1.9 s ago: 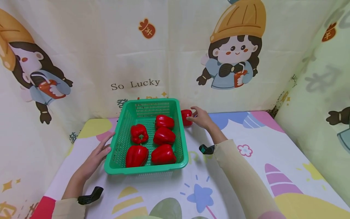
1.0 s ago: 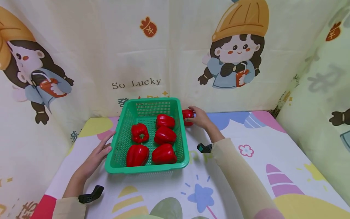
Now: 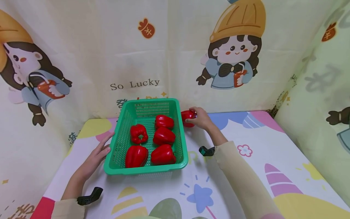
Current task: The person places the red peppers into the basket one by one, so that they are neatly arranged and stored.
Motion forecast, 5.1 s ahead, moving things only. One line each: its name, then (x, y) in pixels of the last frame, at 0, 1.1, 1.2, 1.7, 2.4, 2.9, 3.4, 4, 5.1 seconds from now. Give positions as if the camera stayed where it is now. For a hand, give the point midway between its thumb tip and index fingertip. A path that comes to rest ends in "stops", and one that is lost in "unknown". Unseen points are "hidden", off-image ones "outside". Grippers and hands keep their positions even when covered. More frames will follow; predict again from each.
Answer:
red bell pepper: (188, 117) (190, 116) (191, 116) (192, 113) (193, 111) (193, 110) (189, 110) (183, 109) (173, 111)
right hand: (188, 115) (191, 113) (191, 112) (193, 110) (195, 109) (195, 108) (190, 107) (183, 108) (173, 109)

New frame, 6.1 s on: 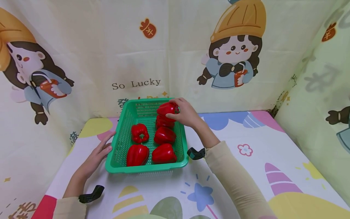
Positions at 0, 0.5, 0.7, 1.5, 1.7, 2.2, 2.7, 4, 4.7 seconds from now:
red bell pepper: (168, 112) (165, 112) (164, 112) (158, 114) (158, 116) (153, 119) (153, 119) (142, 120) (142, 120)
right hand: (167, 109) (164, 109) (163, 109) (157, 111) (156, 112) (154, 111) (157, 117) (160, 120) (171, 123)

